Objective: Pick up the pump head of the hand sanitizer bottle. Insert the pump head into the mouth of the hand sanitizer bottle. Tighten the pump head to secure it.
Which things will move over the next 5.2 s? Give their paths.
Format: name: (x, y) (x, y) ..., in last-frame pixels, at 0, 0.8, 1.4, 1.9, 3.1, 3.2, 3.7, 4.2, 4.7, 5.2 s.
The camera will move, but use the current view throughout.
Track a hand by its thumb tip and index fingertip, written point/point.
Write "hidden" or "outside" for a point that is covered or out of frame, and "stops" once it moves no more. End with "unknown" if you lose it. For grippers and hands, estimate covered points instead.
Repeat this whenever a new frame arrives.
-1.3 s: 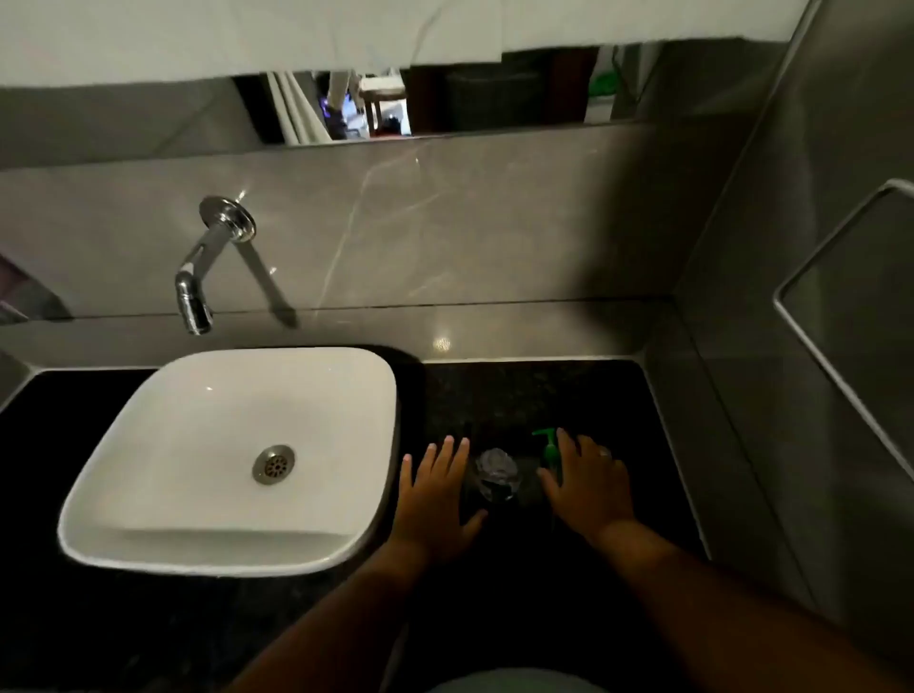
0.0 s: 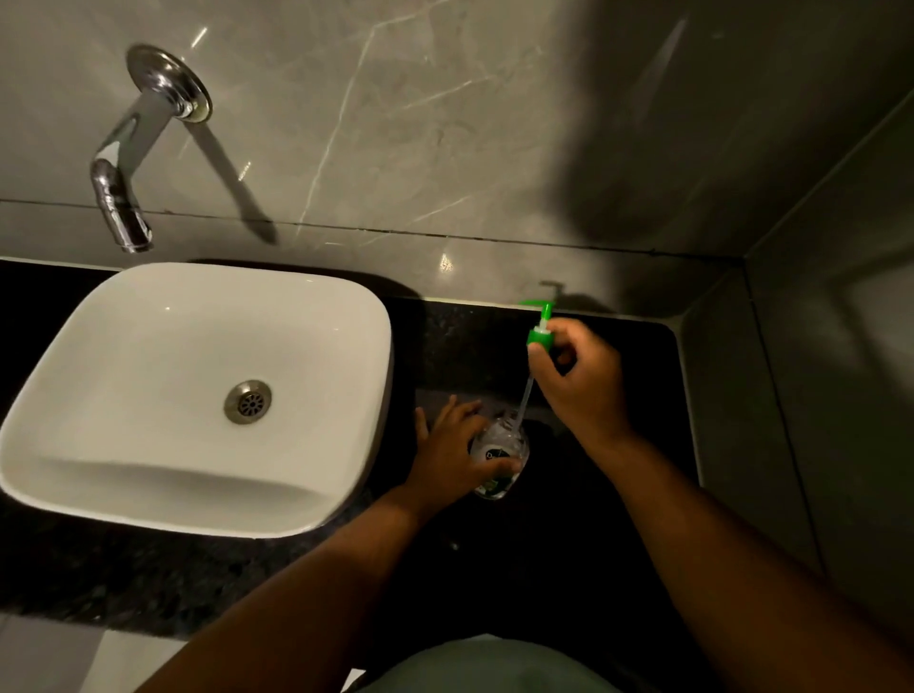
green pump head with tube: (543, 330) (517, 408) (525, 408) (514, 415) (500, 410) (509, 413) (510, 408) (521, 416) (508, 415) (526, 447)
left hand: (520, 461)/(495, 422) (519, 462)/(500, 422) (520, 463)/(496, 421) (517, 459)/(494, 428) (517, 454)/(488, 418) (520, 459)/(498, 423) (523, 459)/(501, 424) (527, 466)/(507, 426) (523, 467)/(501, 426) (524, 488)/(509, 450)
right hand: (534, 343)/(541, 326) (507, 424)/(515, 409) (496, 421)/(528, 395) (493, 440)/(535, 384) (494, 435)/(517, 385) (492, 437)/(516, 385) (492, 430)/(507, 385) (497, 436)/(535, 430) (480, 429)/(528, 439) (489, 469)/(542, 447)

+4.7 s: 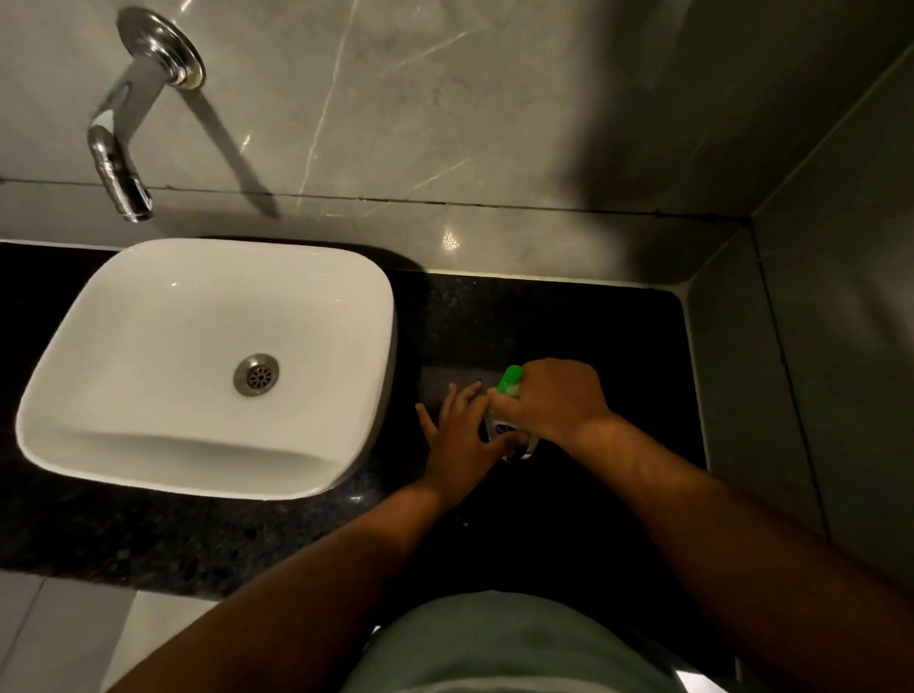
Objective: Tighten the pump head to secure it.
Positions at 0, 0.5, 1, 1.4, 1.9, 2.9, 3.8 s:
green pump head with tube: (511, 381) (530, 413) (517, 412) (525, 424) (528, 413) (526, 411) (525, 419)
left hand: (526, 431)/(505, 394) (528, 452)/(513, 416) (520, 445)/(499, 416) (524, 461)/(503, 415) (508, 450)/(501, 406) (506, 450)/(501, 409) (505, 464)/(495, 408)
right hand: (483, 394)/(531, 403) (493, 433)/(546, 411) (498, 420)/(538, 431) (547, 451)/(561, 428) (507, 431)/(526, 409) (508, 433)/(518, 416) (527, 394)/(533, 406)

